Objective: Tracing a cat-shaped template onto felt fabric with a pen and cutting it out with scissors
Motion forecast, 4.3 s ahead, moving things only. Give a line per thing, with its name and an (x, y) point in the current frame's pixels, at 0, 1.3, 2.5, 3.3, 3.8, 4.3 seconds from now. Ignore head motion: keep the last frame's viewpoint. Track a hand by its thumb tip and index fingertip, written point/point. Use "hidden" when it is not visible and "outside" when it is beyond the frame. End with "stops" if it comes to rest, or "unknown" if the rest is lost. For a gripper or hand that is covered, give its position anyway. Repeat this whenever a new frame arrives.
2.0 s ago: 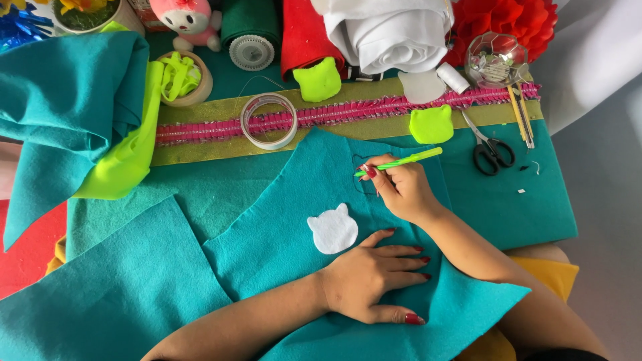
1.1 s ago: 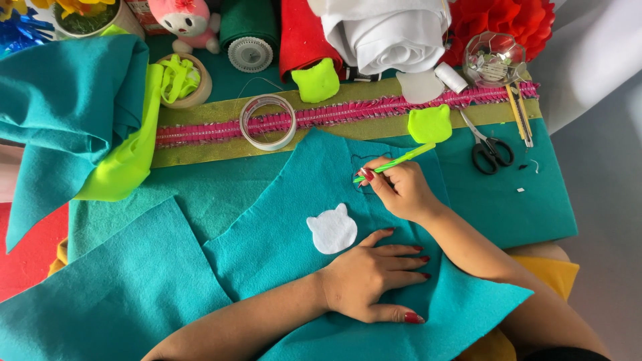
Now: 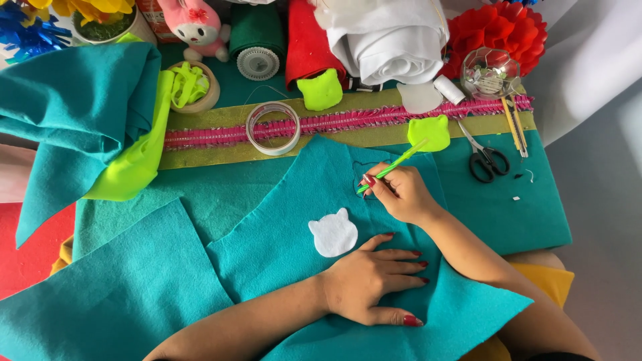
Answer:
right hand: (370, 182)/(363, 180) (370, 182)/(364, 183) (373, 186)/(364, 191) (374, 185)/(365, 188) (379, 183)/(372, 190) (376, 183)/(373, 191)

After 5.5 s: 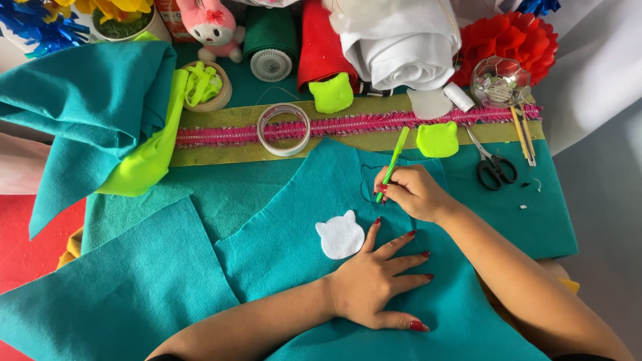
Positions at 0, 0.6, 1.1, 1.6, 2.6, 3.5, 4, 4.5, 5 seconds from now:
right hand: (381, 186)/(376, 193) (391, 179)/(380, 186) (380, 183)/(372, 190) (381, 181)/(370, 184) (377, 184)/(367, 186) (377, 183)/(367, 184) (381, 175)/(371, 174) stops

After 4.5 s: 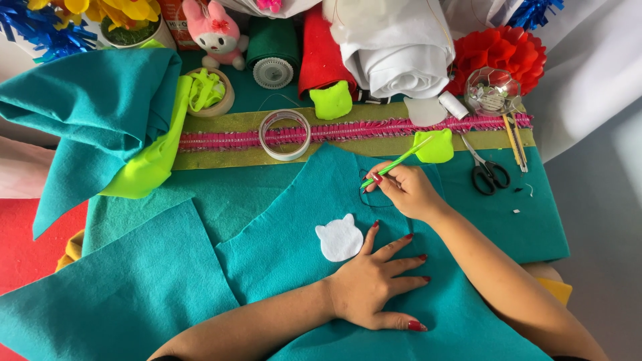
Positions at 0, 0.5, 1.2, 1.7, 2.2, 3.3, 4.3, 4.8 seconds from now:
green pen: (396, 162) (398, 161) (402, 156) (398, 155) (400, 156) (400, 156) (474, 213) (474, 213)
white cat-shaped template: (339, 239) (339, 239) (339, 239) (339, 239) (339, 239) (339, 239) (317, 185) (323, 180)
left hand: (414, 328)/(427, 282) (414, 329)/(427, 281) (413, 327)/(426, 282) (413, 327)/(426, 282) (413, 326)/(427, 282) (414, 328)/(427, 282) (373, 222)/(377, 216) (328, 193)/(312, 151)
right hand: (376, 180)/(367, 179) (377, 178)/(368, 181) (380, 173)/(371, 171) (376, 171)/(367, 170) (377, 173)/(368, 172) (376, 173)/(367, 171) (487, 190)/(455, 179) (498, 194)/(504, 185)

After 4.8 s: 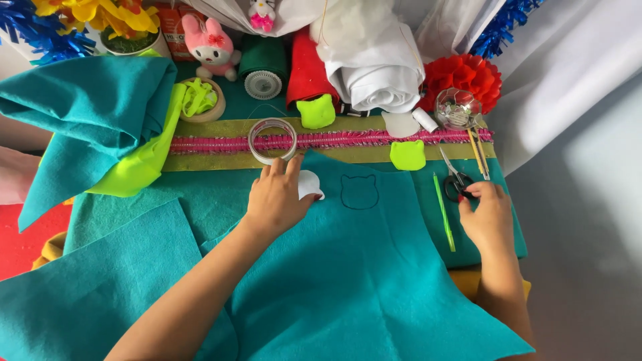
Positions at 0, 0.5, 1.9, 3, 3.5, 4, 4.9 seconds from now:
black-handled scissors: (455, 178) (457, 193) (515, 263) (365, 116) (385, 222) (399, 242) (411, 231)
white cat-shaped template: (308, 186) (306, 191) (325, 226) (360, 138) stops
left hand: (313, 195)/(299, 156) (295, 187)/(296, 184) (315, 279)/(320, 236) (279, 230)/(305, 219) (333, 231)/(336, 216) (357, 187)/(362, 170) (364, 191)/(361, 178)
right hand: (467, 200)/(471, 193) (466, 213)/(477, 200) (501, 270)/(498, 254) (378, 124)/(374, 96) (393, 226)/(379, 216) (408, 256)/(389, 248) (409, 239)/(408, 242)

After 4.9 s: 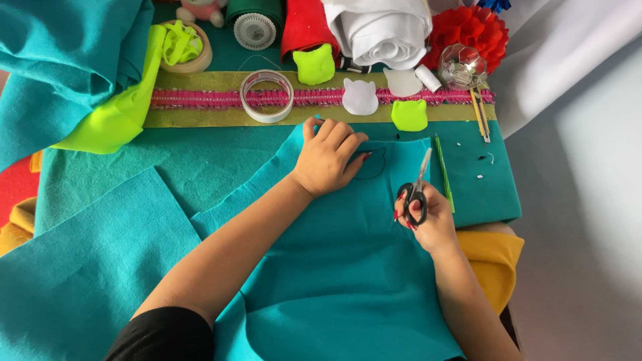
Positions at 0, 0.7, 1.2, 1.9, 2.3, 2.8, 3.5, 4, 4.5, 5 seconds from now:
black-handled scissors: (415, 192) (449, 170) (443, 169) (454, 188) (430, 178) (421, 142) (396, 152) (399, 143) (403, 134) (407, 123)
left hand: (364, 152)/(362, 138) (358, 149)/(356, 146) (357, 151)/(354, 146) (354, 141)/(357, 141) (364, 151)/(360, 148) (362, 150)/(365, 148) (360, 147)/(361, 148) (363, 149)/(361, 150) (362, 149)/(359, 150) (346, 137)/(340, 118)
right hand: (409, 201)/(407, 205) (474, 173)/(433, 174) (468, 173)/(423, 176) (478, 203)/(434, 201) (410, 194)/(424, 183) (446, 152)/(437, 124) (420, 129)/(411, 129) (410, 140)/(400, 136) (408, 143)/(396, 135) (438, 105)/(428, 96)

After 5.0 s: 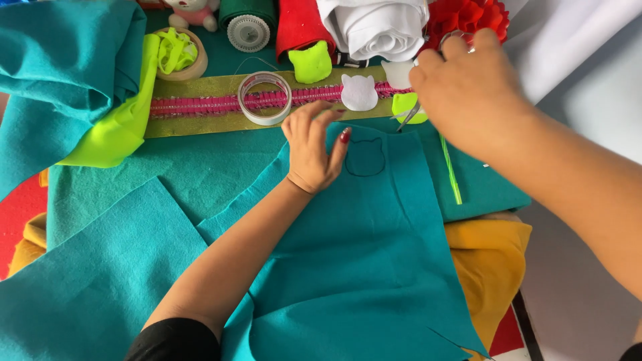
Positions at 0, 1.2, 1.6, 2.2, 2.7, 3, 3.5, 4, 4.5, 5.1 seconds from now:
black-handled scissors: (410, 114) (390, 144) (528, 187) (397, 218) (422, 181) (417, 183) (386, 217) (409, 209) (426, 211) (453, 211)
large teal felt sheet: (324, 249) hidden (223, 276) (143, 262) (202, 209) (222, 251) (223, 214) stops
right hand: (441, 94)/(430, 85) (391, 157)/(381, 139) (493, 182)/(469, 187) (361, 241)/(365, 231) (388, 194)/(398, 185) (388, 218)/(385, 162) (356, 253)/(358, 203) (390, 228)/(394, 200) (398, 237)/(406, 220) (442, 230)/(469, 236)

